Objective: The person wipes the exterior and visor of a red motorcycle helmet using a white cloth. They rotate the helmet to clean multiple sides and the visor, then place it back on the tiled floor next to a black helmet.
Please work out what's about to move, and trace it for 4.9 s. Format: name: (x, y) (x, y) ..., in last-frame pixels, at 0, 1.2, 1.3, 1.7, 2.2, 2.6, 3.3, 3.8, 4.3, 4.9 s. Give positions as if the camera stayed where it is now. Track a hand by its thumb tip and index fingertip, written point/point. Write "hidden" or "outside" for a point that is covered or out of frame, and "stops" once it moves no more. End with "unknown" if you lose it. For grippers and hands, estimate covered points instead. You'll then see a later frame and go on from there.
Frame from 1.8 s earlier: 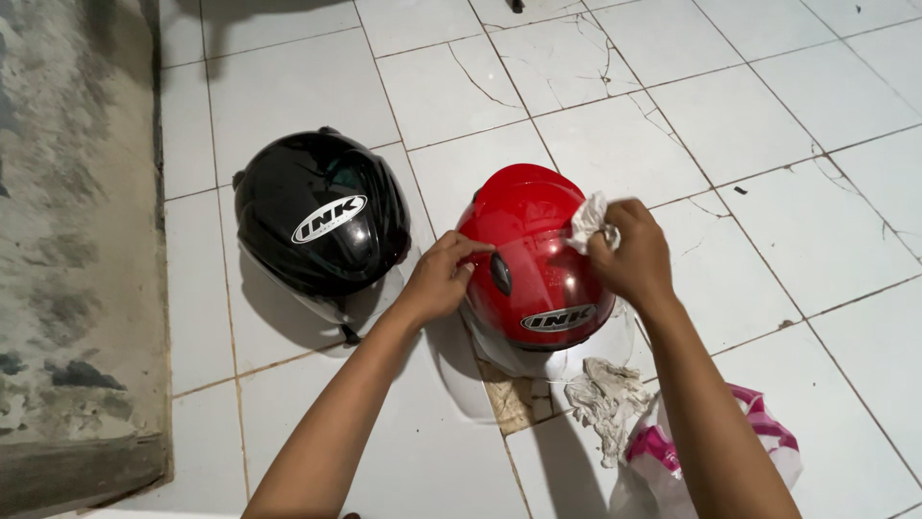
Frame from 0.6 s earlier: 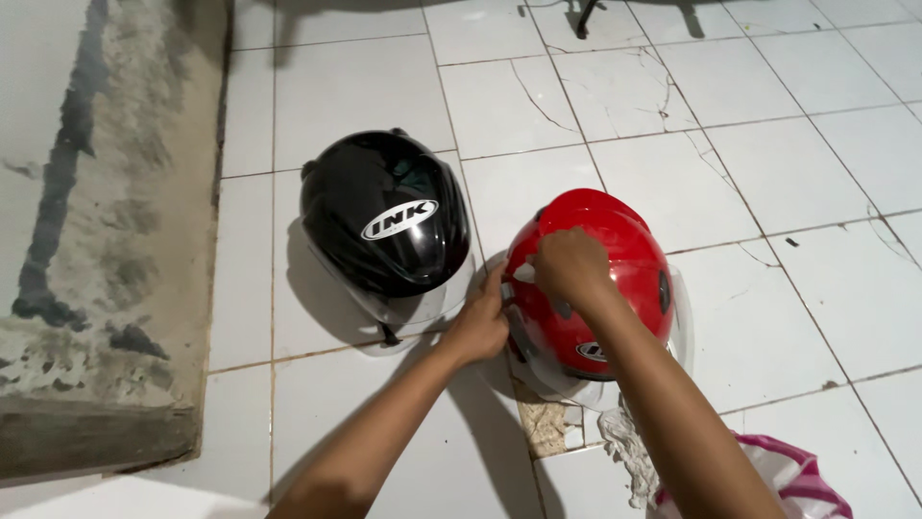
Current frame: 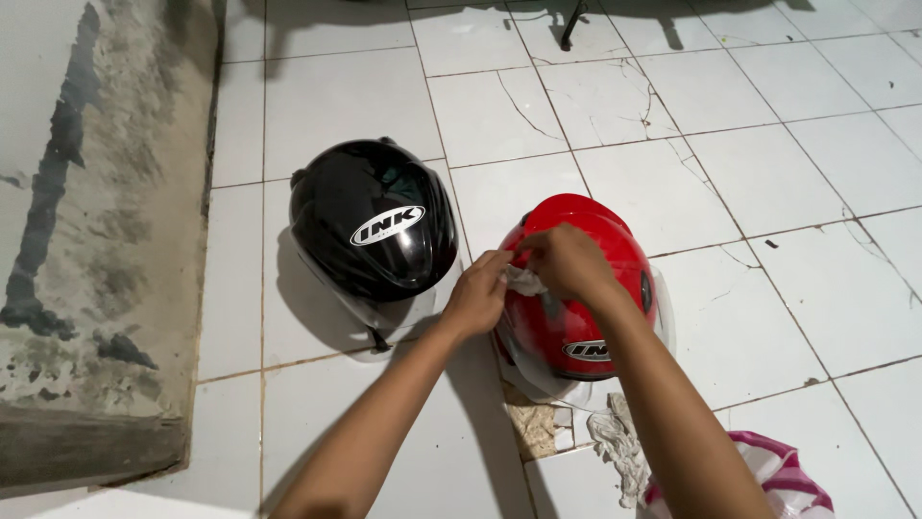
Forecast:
small white wiping cloth: (523, 280) (529, 282) (528, 279) (512, 280) (522, 287) (570, 277) (594, 250) (567, 314) (535, 291) (533, 302)
left hand: (504, 278)/(512, 256) (517, 276)/(525, 272) (523, 274)/(531, 270) (490, 277)/(514, 275) (501, 283)/(521, 280) (562, 272)/(571, 269) (570, 266)/(582, 259) (530, 296)/(546, 276) (530, 289)/(539, 280) (531, 287)/(538, 284)
right hand: (539, 261)/(526, 248) (553, 274)/(548, 265) (552, 273)/(549, 264) (560, 267)/(552, 255) (622, 260)/(621, 240) (583, 359)/(639, 292) (589, 359)/(643, 293) (594, 350)/(586, 327) (550, 324)/(551, 301) (547, 324)/(554, 303)

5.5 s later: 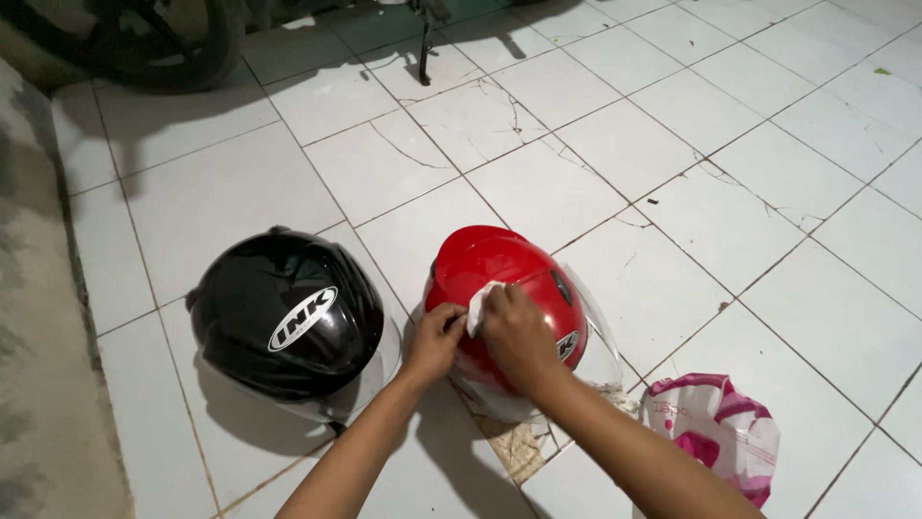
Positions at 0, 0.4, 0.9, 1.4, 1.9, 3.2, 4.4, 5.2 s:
small white wiping cloth: (480, 306) (541, 283) (515, 303) (539, 375) (551, 371) (594, 347) (595, 364) (597, 368)
left hand: (465, 321)/(468, 318) (465, 318)/(471, 320) (468, 315)/(472, 320) (465, 314)/(472, 319) (531, 309)/(503, 285) (565, 334)/(520, 279) stops
right hand: (492, 324)/(493, 310) (555, 292)/(545, 298) (545, 327)/(526, 300) (579, 397)/(553, 359) (597, 407)/(570, 373) (604, 358)/(611, 344) (603, 382)/(589, 358) (599, 371)/(591, 361)

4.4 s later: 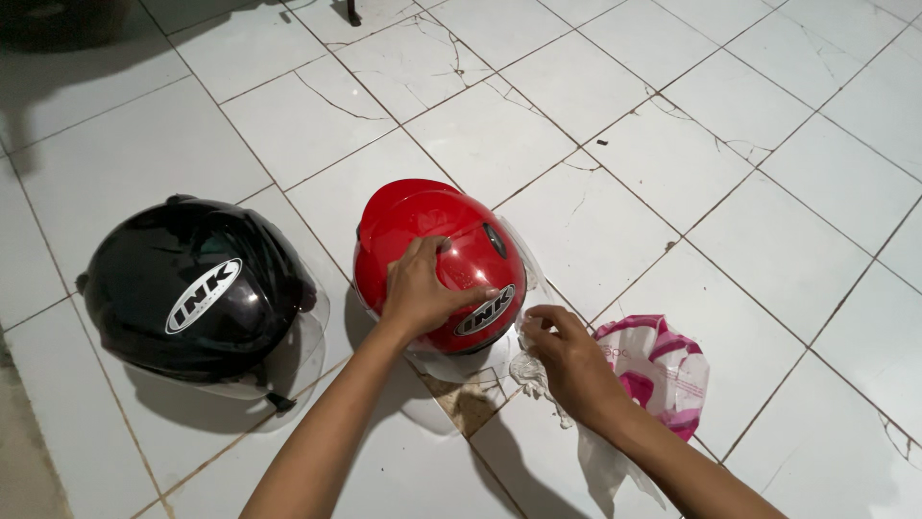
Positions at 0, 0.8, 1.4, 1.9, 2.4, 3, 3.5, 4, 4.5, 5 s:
small white wiping cloth: (527, 329) (529, 333) (522, 324) (525, 328) (516, 300) (453, 322) (456, 267) (432, 248) (402, 284) (418, 243)
left hand: (494, 300)/(445, 242) (493, 300)/(445, 243) (492, 301)/(446, 245) (491, 300)/(444, 241) (453, 268)/(447, 245) (449, 261)/(450, 240) (418, 276)/(434, 261) (420, 290)/(433, 266) (417, 300)/(433, 276) (416, 300)/(430, 269)
right hand: (536, 346)/(521, 323) (531, 336)/(523, 326) (525, 337)/(520, 329) (525, 333)/(521, 325) (516, 321)/(509, 309) (472, 351)/(452, 333) (472, 291)/(455, 279) (438, 266)/(431, 260) (409, 297)/(406, 290) (415, 273)/(421, 270)

